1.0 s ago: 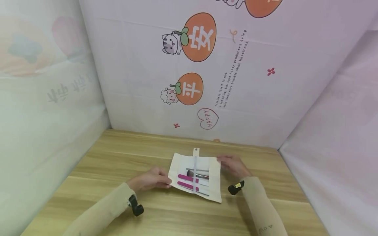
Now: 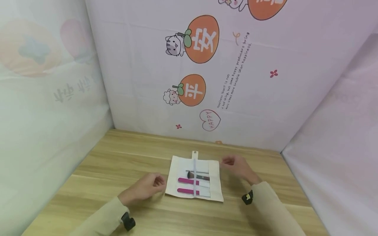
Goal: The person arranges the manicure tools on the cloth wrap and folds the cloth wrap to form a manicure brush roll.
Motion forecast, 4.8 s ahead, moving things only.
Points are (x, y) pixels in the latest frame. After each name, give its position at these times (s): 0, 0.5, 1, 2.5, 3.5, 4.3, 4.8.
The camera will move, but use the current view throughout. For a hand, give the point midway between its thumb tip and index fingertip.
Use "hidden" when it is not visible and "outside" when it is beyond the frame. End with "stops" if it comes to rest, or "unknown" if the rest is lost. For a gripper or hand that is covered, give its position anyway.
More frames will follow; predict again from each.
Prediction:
cream cloth wrap with manicure tools: (194, 179) (194, 179) (194, 179) (194, 173) (194, 173) (195, 169) (194, 167)
left hand: (169, 185) (171, 185) (172, 191) (173, 173) (174, 181) (175, 170) (175, 164)
right hand: (224, 163) (225, 195) (225, 201) (223, 180) (222, 187) (224, 176) (221, 166)

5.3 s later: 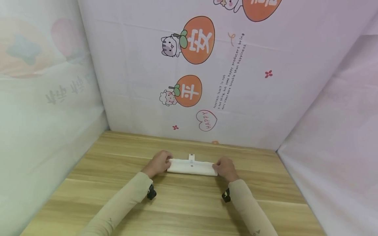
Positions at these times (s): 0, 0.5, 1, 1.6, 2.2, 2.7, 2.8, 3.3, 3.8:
left hand: (175, 162) (181, 167) stops
right hand: (218, 167) (210, 157) (195, 157) (197, 154) (195, 162) (195, 166) (195, 167) (195, 171) (194, 172)

